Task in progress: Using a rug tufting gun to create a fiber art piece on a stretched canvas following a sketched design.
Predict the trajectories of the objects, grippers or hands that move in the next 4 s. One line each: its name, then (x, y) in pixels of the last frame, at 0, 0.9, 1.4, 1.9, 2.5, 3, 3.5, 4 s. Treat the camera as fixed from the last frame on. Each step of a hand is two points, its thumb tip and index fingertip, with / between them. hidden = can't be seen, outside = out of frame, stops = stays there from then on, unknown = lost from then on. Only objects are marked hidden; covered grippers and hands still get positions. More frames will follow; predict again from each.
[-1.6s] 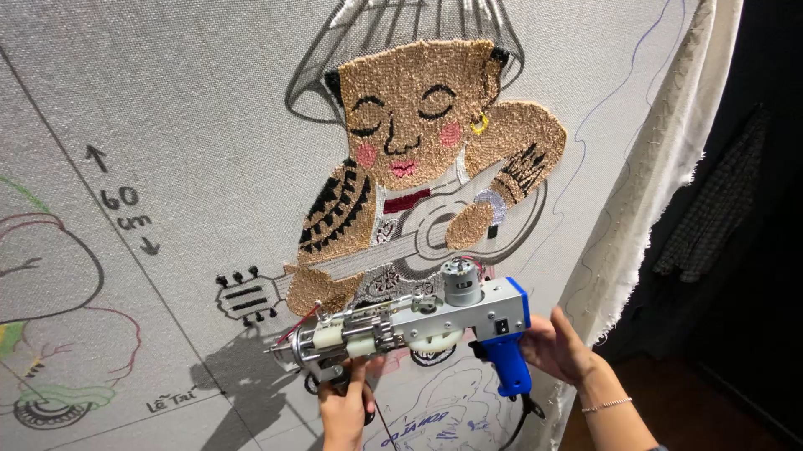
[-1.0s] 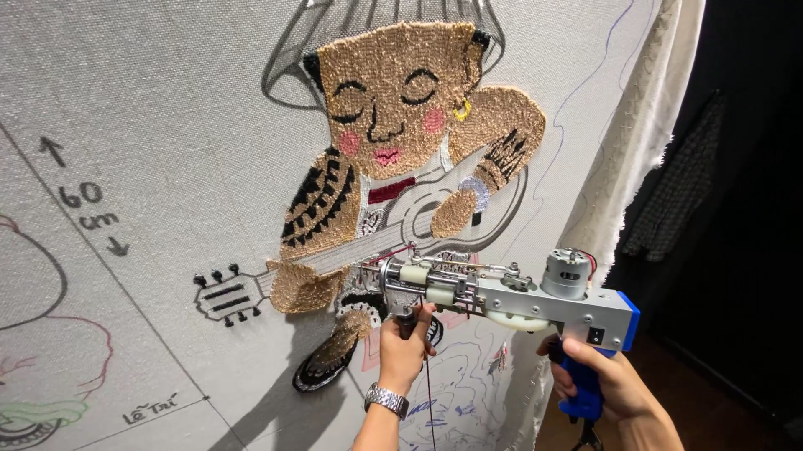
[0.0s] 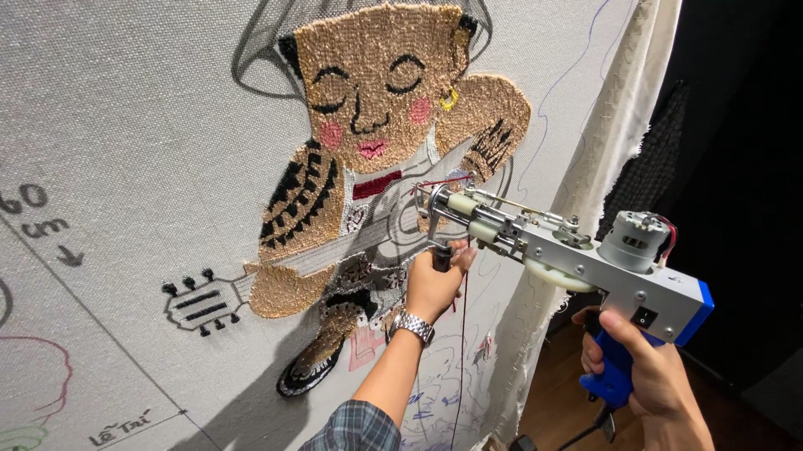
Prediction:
silver and blue tufting gun: (558, 257) (550, 242) (546, 238) (519, 221) (511, 221) (512, 219) (522, 224) (555, 236)
dark red yarn strand: (464, 319) (457, 311) (452, 309) (446, 288) (439, 286) (441, 286) (443, 286) (459, 296)
left hand: (473, 253)/(466, 250) (466, 239)/(459, 237) (463, 237)/(457, 234) (447, 222)/(443, 223) (440, 218)/(436, 219) (442, 214)/(436, 211) (447, 220)/(439, 208) (467, 229)/(469, 232)
right hand: (607, 313)/(587, 320) (593, 297)/(585, 307) (588, 291)/(579, 301) (551, 277)/(541, 283) (536, 278)/(521, 285) (534, 274)/(525, 291) (552, 279)/(533, 285) (598, 294)/(570, 297)

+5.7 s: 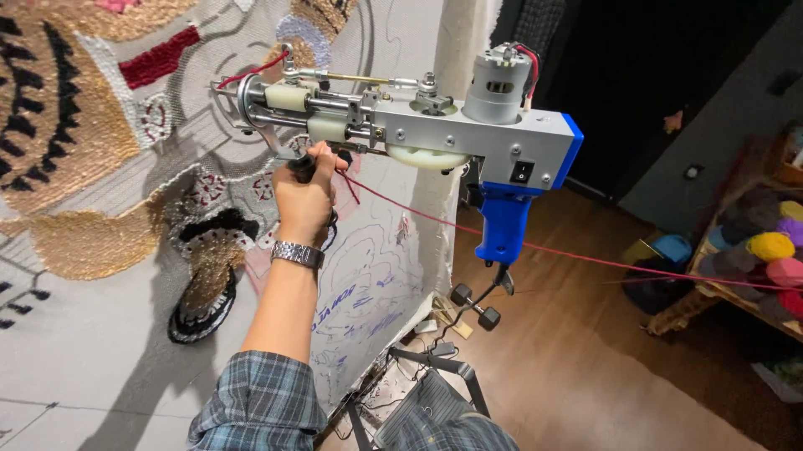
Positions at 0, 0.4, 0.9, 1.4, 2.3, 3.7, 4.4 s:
silver and blue tufting gun: (414, 129) (467, 145) (534, 173) (555, 184) (520, 179) (445, 122) (411, 85)
dark red yarn strand: (433, 218) (479, 212) (518, 269) (537, 307) (425, 264) (365, 248) (349, 221)
left hand: (330, 150)/(334, 151) (404, 154)/(404, 155) (473, 164)/(473, 170) (490, 173)/(487, 179) (443, 177)/(438, 176) (349, 145)/(348, 144) (324, 118)/(330, 120)
right hand: (747, 383)/(759, 376) outside outside (713, 321)/(713, 318) (581, 221)/(558, 228) (508, 174)/(494, 191) (466, 139)/(458, 163)

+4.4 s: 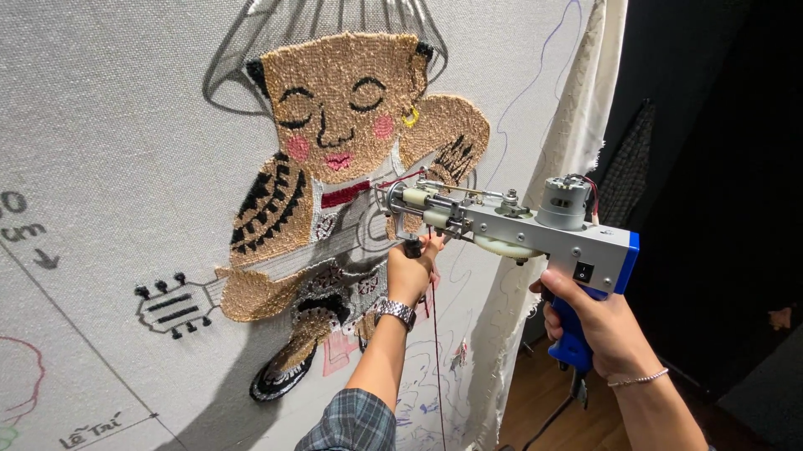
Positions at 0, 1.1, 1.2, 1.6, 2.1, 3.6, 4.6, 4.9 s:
silver and blue tufting gun: (508, 231) (468, 224) (468, 225) (469, 224) (471, 221) (536, 272) (521, 327) (526, 341)
dark red yarn strand: (435, 319) (415, 307) (413, 306) (419, 299) (422, 291) (436, 343) (433, 396) (434, 401)
left hand: (438, 239)/(440, 241) (414, 230)/(412, 238) (413, 230)/(410, 237) (410, 228)/(410, 238) (414, 225)/(410, 234) (444, 275)/(449, 278) (439, 329)/(445, 334) (437, 335)/(444, 343)
right hand: (547, 273)/(537, 290) (497, 276)/(486, 286) (497, 276)/(487, 288) (496, 272)/(488, 290) (499, 268)/(489, 287) (592, 322)/(554, 325) (574, 375)/(557, 380) (571, 389)/(554, 390)

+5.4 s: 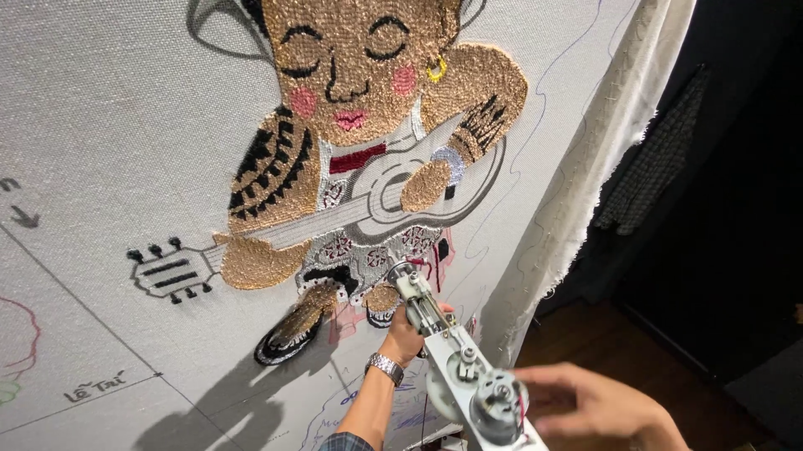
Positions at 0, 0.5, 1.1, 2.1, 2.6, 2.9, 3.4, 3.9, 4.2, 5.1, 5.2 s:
silver and blue tufting gun: (458, 363) (429, 397) (359, 430) (358, 428) (369, 440) (348, 445) outside outside outside outside outside
dark red yarn strand: (424, 395) (445, 317) (436, 307) (448, 319) (403, 396) (384, 380) (393, 348) (397, 370) (397, 359) (388, 380) (390, 382)
left hand: (436, 315)/(446, 311) (438, 346)/(441, 350) (384, 352)/(395, 357) (384, 336)/(394, 341) (386, 346)/(395, 351) (368, 346)/(377, 350) (375, 356)/(385, 362) (349, 368)/(358, 372) (343, 376)/(355, 379) (355, 401)/(366, 404) (357, 404)/(367, 408)
right hand: (529, 420)/(494, 383) (461, 280)/(453, 290) (496, 255)/(484, 260) (509, 311)/(505, 316) (490, 309)/(490, 311) (464, 314)/(463, 317) (413, 350)/(409, 360) (443, 377)/(440, 390) (447, 351)/(442, 363) (427, 363)/(420, 368) (427, 367)/(419, 372)

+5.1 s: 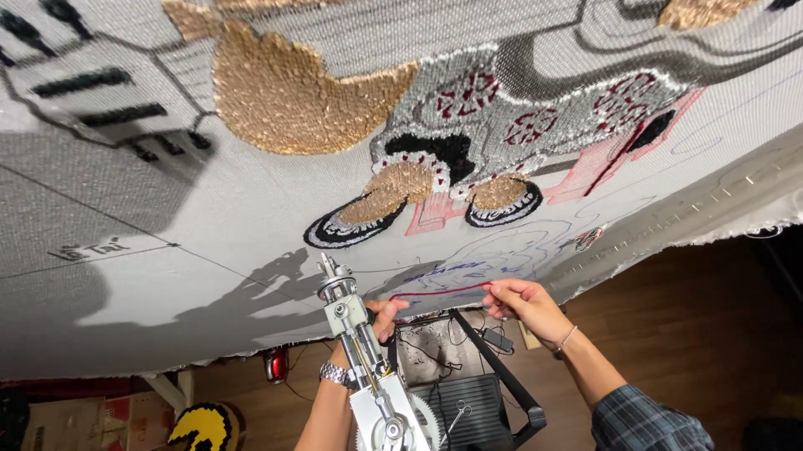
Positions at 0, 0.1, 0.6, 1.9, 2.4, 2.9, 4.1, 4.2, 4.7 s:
silver and blue tufting gun: (383, 407) (385, 405) (385, 407) (413, 368) (410, 366) (408, 362) (404, 377) (405, 377) (416, 412)
dark red yarn strand: (442, 292) (443, 294) (422, 322) (415, 319) (419, 317) (423, 310) (418, 329) (418, 329) (437, 320)
small metal scissors: (458, 416) (458, 416) (458, 416) hidden (511, 362) (465, 342) (448, 348) (446, 348) (478, 339)
left hand: (397, 306)/(407, 310) (399, 309)/(408, 313) (392, 319)/(391, 332) (409, 314)/(414, 313) (414, 308)/(418, 309) (420, 304)/(423, 304) (413, 313)/(417, 314) (414, 316)/(418, 318) (428, 342)/(434, 344)
right hand: (498, 289)/(485, 289) (494, 292)/(481, 291) (447, 342)/(447, 344) (478, 366)/(470, 361) (517, 356)/(518, 365) (471, 317)/(460, 349) (452, 324)/(441, 357) (450, 325)/(439, 358) (481, 318)/(465, 343)

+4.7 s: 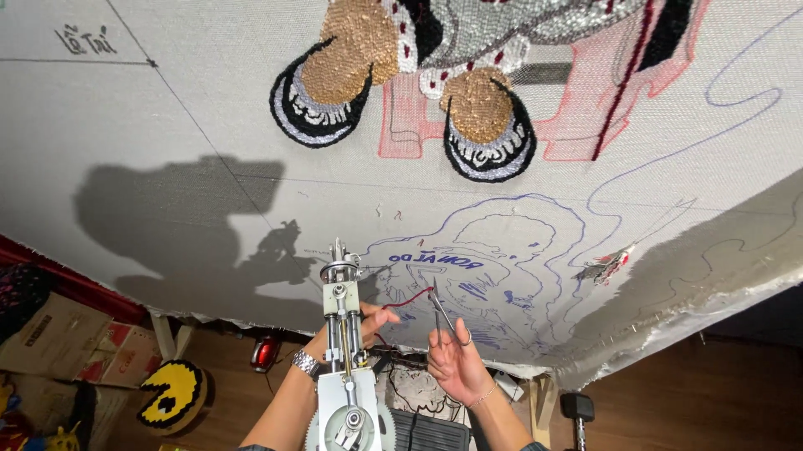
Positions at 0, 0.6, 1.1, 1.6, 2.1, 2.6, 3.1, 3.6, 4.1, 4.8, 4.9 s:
silver and blue tufting gun: (348, 395) (358, 406) (349, 418) (347, 420) (380, 430) outside outside (415, 448) (416, 446) (425, 449) (424, 448)
dark red yarn strand: (408, 301) (441, 311) (401, 337) (383, 315) (399, 328) (421, 308) (449, 285) (435, 327) (427, 335) (453, 338) (448, 335)
small metal scissors: (443, 319) (490, 322) (469, 354) (456, 450) outside hidden hidden hidden hidden hidden hidden
left hand: (387, 314)/(396, 325) (409, 325)/(416, 335) (387, 333)/(395, 343) (384, 319)/(393, 329) (400, 331)/(406, 342) (429, 354)/(437, 362) (436, 369)/(445, 362) (435, 359)/(446, 356) (433, 360)/(442, 353) (437, 360)/(446, 358) (438, 360)/(445, 360)
right hand: (463, 320)/(437, 343) (486, 339)/(482, 356) (463, 381)/(460, 379) outside (450, 420)/(460, 434) (431, 319)/(418, 331) (455, 303)/(440, 302) (453, 348)/(440, 347) (445, 354)/(430, 353) (435, 350)/(426, 335) (431, 352)/(423, 334)

